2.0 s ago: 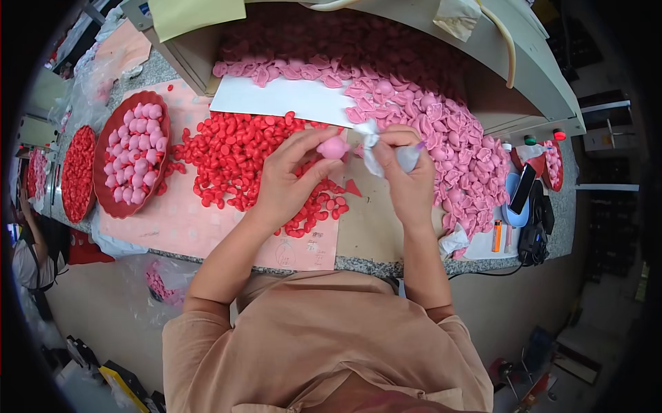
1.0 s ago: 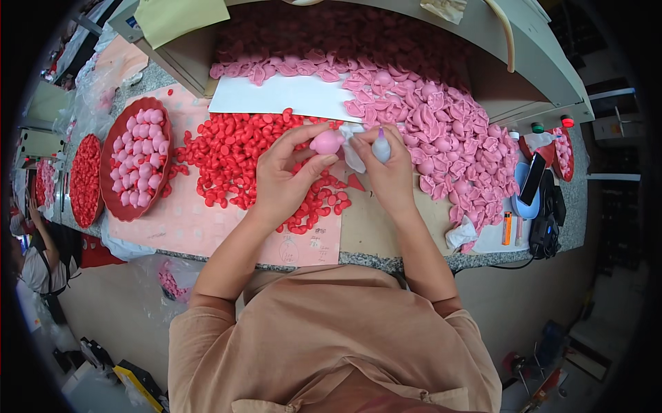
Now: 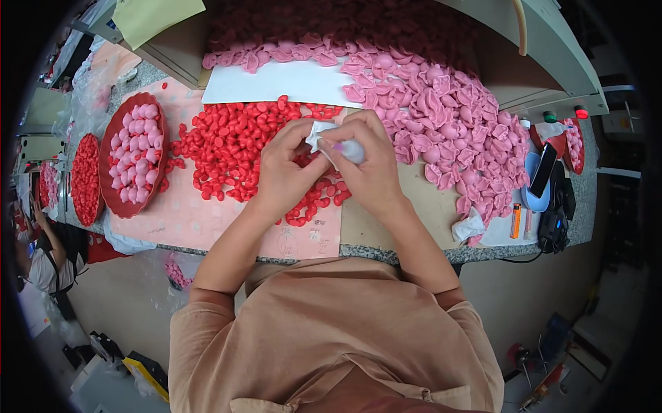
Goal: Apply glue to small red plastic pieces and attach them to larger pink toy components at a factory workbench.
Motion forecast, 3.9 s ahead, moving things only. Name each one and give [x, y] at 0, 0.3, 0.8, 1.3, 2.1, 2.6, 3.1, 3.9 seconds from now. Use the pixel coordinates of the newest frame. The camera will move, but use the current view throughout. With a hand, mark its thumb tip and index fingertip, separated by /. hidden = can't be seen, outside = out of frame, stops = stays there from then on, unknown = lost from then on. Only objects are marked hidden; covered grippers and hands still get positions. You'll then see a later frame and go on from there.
assembled round pink toy: [318, 131] [314, 129] [321, 130] [326, 134] [334, 140] [325, 136] [327, 132] hidden
crumpled white tissue: [319, 134] [340, 145] [351, 134] [308, 153] [337, 135] [340, 133] [336, 155] [333, 133]
glue bottle with purple nozzle: [351, 152] [375, 135] [398, 135] [346, 164] [391, 141] [383, 145] [371, 150] [356, 148]
left hand: [327, 153]/[325, 128] [318, 145]/[311, 112] [326, 145]/[322, 114] [327, 152]/[329, 124] [334, 153]/[334, 125] [332, 146]/[333, 120] [321, 142]/[330, 122] [314, 133]/[330, 116]
right hand: [330, 147]/[333, 140] [350, 134]/[350, 130] [369, 124]/[367, 119] [330, 151]/[333, 142] [357, 134]/[359, 127] [347, 147]/[349, 140] [337, 152]/[339, 139] [333, 143]/[335, 136]

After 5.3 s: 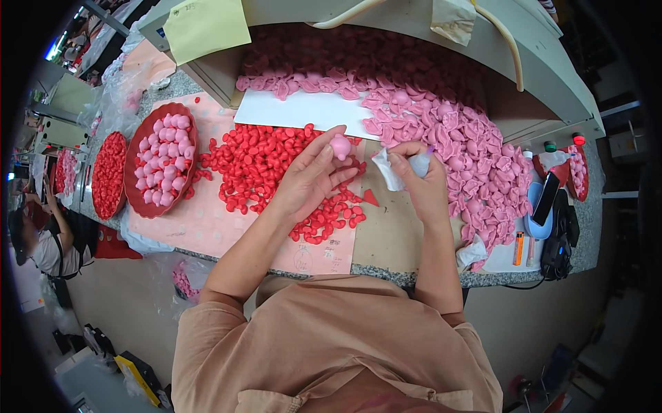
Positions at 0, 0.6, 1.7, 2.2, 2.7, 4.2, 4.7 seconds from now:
crumpled white tissue: [388, 169] [350, 173] [397, 236] stops
glue bottle with purple nozzle: [420, 163] [371, 190] [414, 215] [447, 216] [419, 154] [387, 189] [393, 179]
pink toy half shell: hidden hidden hidden [290, 81] [337, 144] [300, 132] [333, 188]
left hand: [328, 148]/[341, 129] [339, 158]/[355, 144] [221, 125]/[212, 109] [295, 86]/[291, 75] [317, 138]/[343, 128] [296, 133]/[302, 121] [344, 170]/[349, 171]
right hand: [393, 158]/[392, 155] [351, 180]/[354, 165] [392, 222]/[387, 208] [421, 219]/[417, 198] [398, 164]/[401, 147] [365, 195]/[371, 183] [370, 181]/[366, 163]

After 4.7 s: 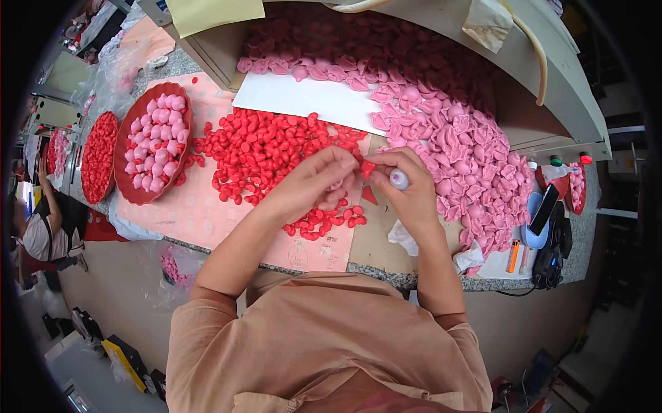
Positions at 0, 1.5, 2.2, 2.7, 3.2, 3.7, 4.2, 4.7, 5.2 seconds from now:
glue bottle with purple nozzle: [398, 179] [394, 176] [391, 180] [393, 183] [394, 183] [401, 177] [404, 180] [375, 182] [411, 175]
pink toy half shell: [335, 183] [355, 162] [353, 165] [359, 167] hidden hidden hidden [350, 160] [337, 153]
small red plastic piece: [367, 167] [366, 166] [365, 168] [369, 171] [372, 171] hidden hidden hidden [331, 164]
left hand: [349, 166]/[353, 167] [351, 163]/[362, 146] [351, 165]/[364, 150] [356, 170]/[369, 162] [354, 167]/[371, 164] [365, 160]/[380, 158] [367, 159]/[385, 168] [347, 173]/[355, 145] [307, 138]/[337, 132]
right hand: [374, 179]/[372, 159] [365, 175]/[361, 161] [363, 177]/[358, 167] [364, 180]/[357, 170] [366, 176]/[360, 169] [378, 162]/[374, 155] [383, 165]/[380, 157] [365, 161]/[351, 163] [388, 172]/[390, 164]

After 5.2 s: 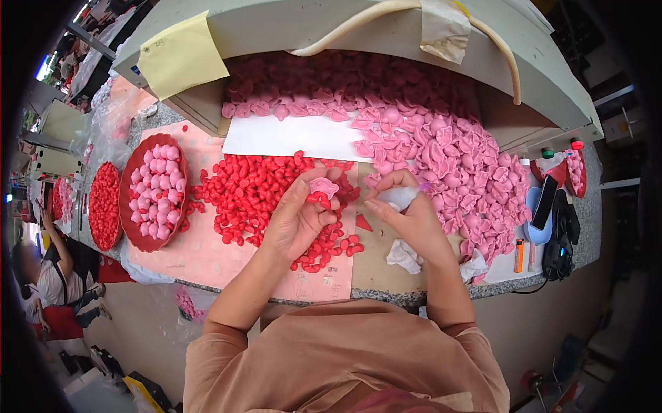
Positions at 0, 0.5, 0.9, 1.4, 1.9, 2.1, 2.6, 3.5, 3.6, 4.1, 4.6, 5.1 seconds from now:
glue bottle with purple nozzle: [398, 197] [424, 182] [412, 192] [404, 194] [401, 196] [401, 196] [404, 195] stops
pink toy half shell: [323, 188] [348, 198] [351, 205] [350, 205] [351, 204] [351, 205] [351, 203] [351, 199] [351, 196] [347, 187] stops
small red plastic piece: [319, 199] [336, 202] [339, 202] [339, 201] [340, 201] [340, 202] [340, 203] [341, 204] [343, 204] [347, 198] stops
left hand: [292, 179]/[321, 168] [325, 190]/[350, 181] [327, 190]/[353, 188] stops
right hand: [375, 198]/[376, 190] [427, 185]/[421, 176] [406, 194]/[415, 182] [397, 197]/[408, 185] [389, 201]/[407, 185] [388, 202]/[405, 188] [392, 201]/[409, 186] [385, 211]/[406, 189] [386, 211]/[408, 188] unknown

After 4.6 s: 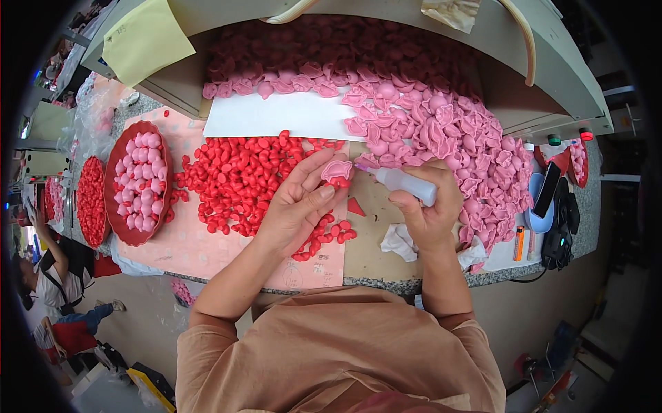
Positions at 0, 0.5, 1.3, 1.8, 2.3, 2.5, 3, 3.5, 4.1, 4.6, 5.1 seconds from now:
glue bottle with purple nozzle: [407, 184] [402, 186] [395, 192] [408, 187] [398, 189] [399, 189] [404, 183] [399, 184] [409, 181] [429, 163] [386, 186]
pink toy half shell: [336, 169] [333, 168] [331, 166] [335, 166] [335, 168] [336, 168] [341, 175] [342, 175] [332, 168] [326, 163] [287, 140]
small red plastic piece: [338, 182] [336, 181] [335, 177] [335, 178] [335, 179] [336, 180] [340, 189] [340, 190] [328, 179] [322, 175] [284, 154]
left hand: [330, 188]/[331, 151] [328, 188]/[328, 150] [326, 185]/[324, 147] [324, 182]/[330, 151] [326, 183]/[331, 151] [326, 183]/[333, 152] [328, 187]/[340, 161] [328, 187]/[339, 161] [312, 174]/[329, 152] [304, 169]/[325, 147] [260, 151]/[285, 130]
right hand: [382, 199]/[411, 171] [380, 200]/[409, 171] [367, 210]/[397, 177] [385, 199]/[409, 176] [380, 200]/[401, 177] [379, 203]/[399, 178] [390, 192]/[408, 172] [387, 193]/[402, 174] [397, 186]/[411, 172] [424, 167]/[428, 161] [393, 185]/[392, 172]

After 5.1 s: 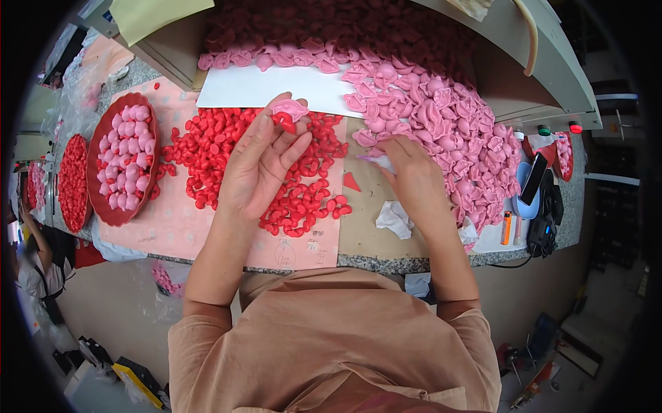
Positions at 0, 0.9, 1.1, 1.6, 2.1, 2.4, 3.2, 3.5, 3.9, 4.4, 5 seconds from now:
glue bottle with purple nozzle: [383, 162] [417, 170] [411, 164] [393, 180] [387, 180] [392, 172] [397, 167] [392, 169] [394, 177] [386, 177] [380, 172]
pink toy half shell: [289, 108] [332, 140] [346, 151] [347, 156] [348, 158] [354, 161] [367, 157] [363, 167] [360, 170] [345, 164] [331, 165]
small red plastic piece: [284, 122] [325, 149] [336, 157] [340, 160] [342, 164] [339, 161] [357, 164] [351, 168] [349, 170] hidden hidden
pink toy half shell: hidden [388, 162] [386, 157] [356, 158] [354, 157] [358, 161] [371, 157] [367, 167] [363, 170] [348, 164] [333, 162]
left hand: [262, 117]/[286, 99] [304, 137]/[325, 121] [318, 144]/[343, 137] [326, 152]/[348, 140] [332, 158]/[349, 141] [343, 175]/[350, 144] [344, 181]/[350, 147] [344, 185]/[355, 155] [344, 188]/[355, 157] [335, 173]/[339, 151] [306, 172]/[313, 153]
right hand: [389, 162]/[389, 148] [400, 169]/[386, 150] [403, 160]/[378, 141] [361, 176]/[361, 149] [357, 177]/[357, 149] [355, 180]/[363, 144] [382, 167]/[364, 145] [375, 171]/[353, 152] [363, 176]/[350, 155] [345, 179]/[351, 147] [339, 182]/[343, 153]

